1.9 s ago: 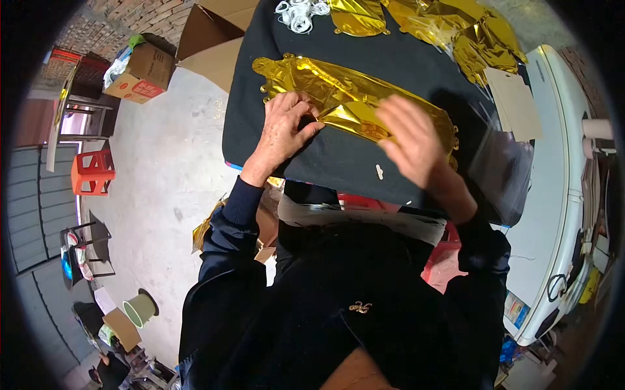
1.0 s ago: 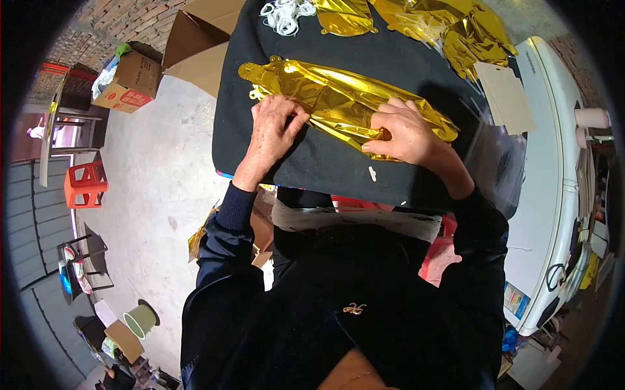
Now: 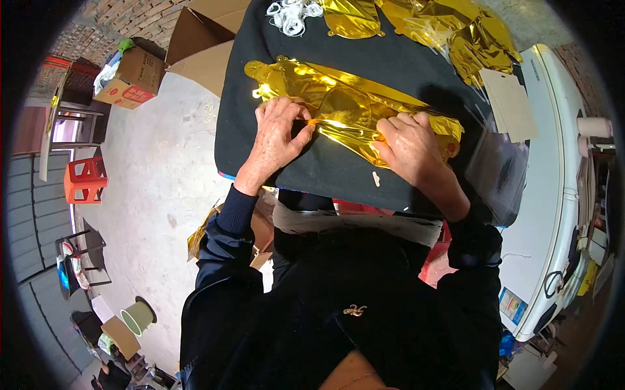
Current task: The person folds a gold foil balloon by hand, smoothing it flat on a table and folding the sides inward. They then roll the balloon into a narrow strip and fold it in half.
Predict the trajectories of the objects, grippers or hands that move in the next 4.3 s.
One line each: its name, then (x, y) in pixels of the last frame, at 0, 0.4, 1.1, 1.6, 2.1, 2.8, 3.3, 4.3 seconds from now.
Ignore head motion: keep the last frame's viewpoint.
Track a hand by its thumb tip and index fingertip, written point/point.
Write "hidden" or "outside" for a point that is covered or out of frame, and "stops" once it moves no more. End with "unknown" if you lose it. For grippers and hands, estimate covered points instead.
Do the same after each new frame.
gold foil balloon: (352, 111) (349, 100) (356, 98) (360, 99) (355, 98) (376, 103) (385, 103) (367, 102)
left hand: (310, 126)/(306, 118) (306, 117)/(300, 114) (309, 111)/(303, 107) (308, 109)/(304, 107) (308, 113)/(307, 103) (307, 111)/(306, 100) (305, 110)/(304, 103) (312, 111)/(307, 108)
right hand: (375, 143)/(384, 134) (381, 121)/(390, 115) (406, 100)/(411, 96) (413, 98)/(421, 95) (416, 101)/(423, 95) (449, 178)/(455, 167) (439, 178)/(442, 166) (400, 167)/(402, 136)

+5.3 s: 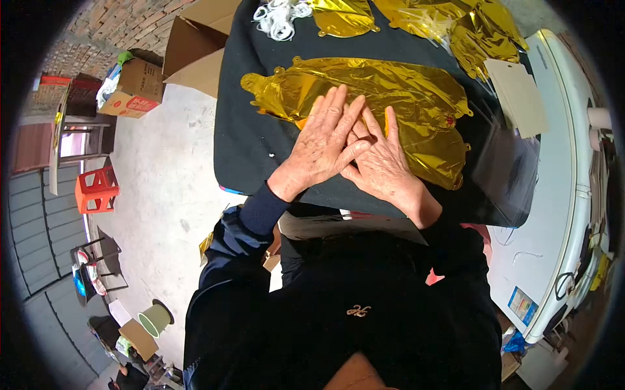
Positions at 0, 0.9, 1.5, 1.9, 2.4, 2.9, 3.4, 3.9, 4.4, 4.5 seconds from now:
gold foil balloon: (363, 101) (367, 105) (358, 103) (356, 102) (363, 105) (358, 115) stops
right hand: (337, 162)/(340, 116) (418, 99)/(424, 64) (409, 81)/(414, 71) (415, 79)/(417, 72) (419, 80)/(416, 67) (400, 144)/(400, 139) (399, 149)/(398, 140) (397, 155)/(395, 140) stops

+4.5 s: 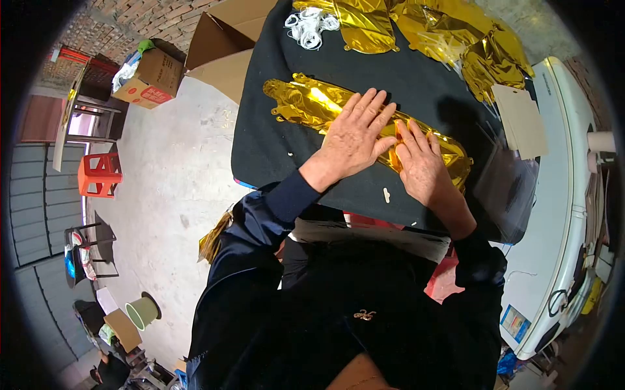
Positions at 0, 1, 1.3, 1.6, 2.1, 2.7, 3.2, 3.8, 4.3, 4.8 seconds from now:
gold foil balloon: (371, 125) (380, 132) (383, 133) (381, 132) (384, 136) (382, 128) (391, 136) (393, 140) (392, 155) (392, 169)
left hand: (393, 139)/(392, 104) (368, 122)/(359, 88) (368, 124)/(361, 90) (367, 123)/(360, 90) (375, 124)/(379, 90) (410, 181)/(426, 155) (409, 172)/(419, 143) (410, 182)/(421, 152) (395, 204)/(415, 181) (371, 229)/(397, 207)
right hand: (401, 166)/(401, 150) (426, 189)/(429, 178) (405, 171)/(417, 149) (375, 149)/(393, 111) (421, 166)/(444, 140) (412, 200)/(442, 176) (377, 209)/(390, 194) (447, 168)/(453, 162) (421, 183)/(430, 190) (414, 209)/(412, 218)

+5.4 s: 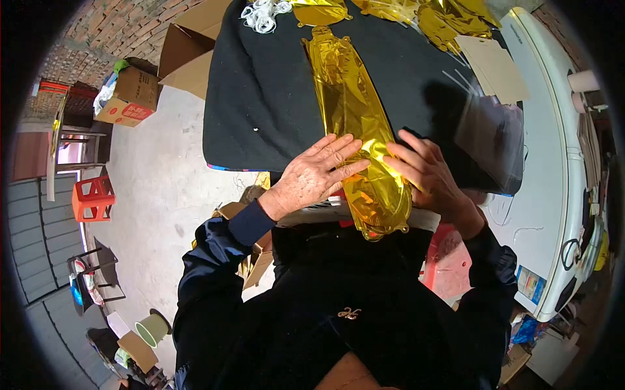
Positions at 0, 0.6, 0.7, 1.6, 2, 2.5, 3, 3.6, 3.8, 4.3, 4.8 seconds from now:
gold foil balloon: (359, 125) (355, 122) (356, 119) (352, 122) (353, 127) (354, 127) (352, 126) (355, 126) (359, 121) (351, 99) (352, 97)
left hand: (342, 181)/(369, 162) (332, 181)/(362, 145) (315, 174)/(358, 136) (315, 90)/(306, 76) (305, 84)/(298, 71) (361, 115)/(369, 82) (376, 121)/(382, 85) (371, 105)/(379, 73) (345, 133)/(369, 108) (352, 165)/(345, 150) (342, 155)/(335, 153)
right hand: (402, 174)/(390, 160) (392, 168)/(388, 157) (391, 169)/(390, 159) (388, 172)/(385, 159) (389, 168)/(384, 157) (389, 167)/(384, 157) (390, 168)/(384, 156) (389, 168)/(384, 154) (390, 159)/(391, 150) (387, 148)/(386, 138) (385, 142)/(390, 142)

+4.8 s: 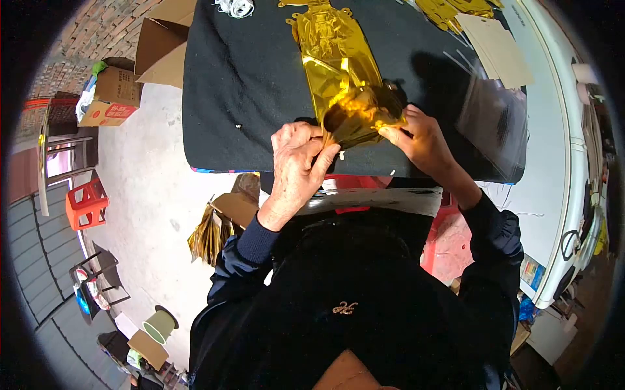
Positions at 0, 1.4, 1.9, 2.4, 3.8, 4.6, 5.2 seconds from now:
gold foil balloon: (344, 84) (348, 82) (352, 115) (354, 116) (355, 109) (378, 111) (379, 111)
left hand: (335, 150)/(327, 147) (329, 146)/(320, 138) (320, 158)/(331, 145) (320, 158)/(332, 146) (334, 156)/(338, 135) (332, 155)/(340, 134) (329, 156)/(355, 127)
right hand: (382, 132)/(388, 132) (387, 143)/(390, 129) (395, 144)/(388, 138) (399, 144)/(393, 139) (378, 134)/(372, 126) (448, 139)/(443, 119) (401, 140)/(413, 142)

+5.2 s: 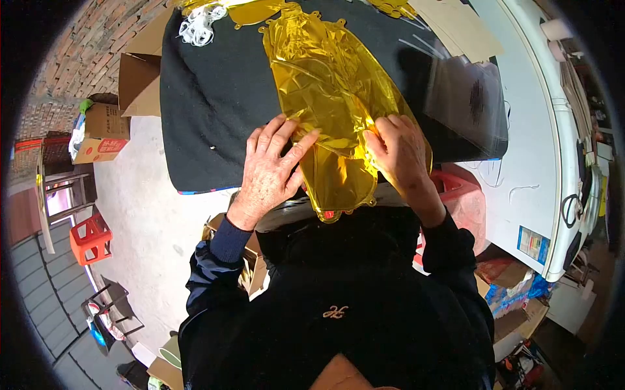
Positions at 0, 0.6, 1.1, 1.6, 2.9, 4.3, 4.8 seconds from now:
gold foil balloon: (338, 111) (335, 107) (334, 109) (341, 109) (324, 111) stops
left hand: (297, 163)/(315, 130) (300, 161)/(324, 129) (310, 159)/(327, 131) (310, 158)/(327, 132) (307, 157)/(322, 121) (306, 163)/(332, 135) (311, 160)/(331, 139)
right hand: (367, 135)/(379, 135) (371, 136)/(381, 135) (377, 133)/(385, 126) (413, 139)/(428, 133) (352, 157)/(342, 151) (369, 94)/(354, 69) (376, 151)/(360, 137)

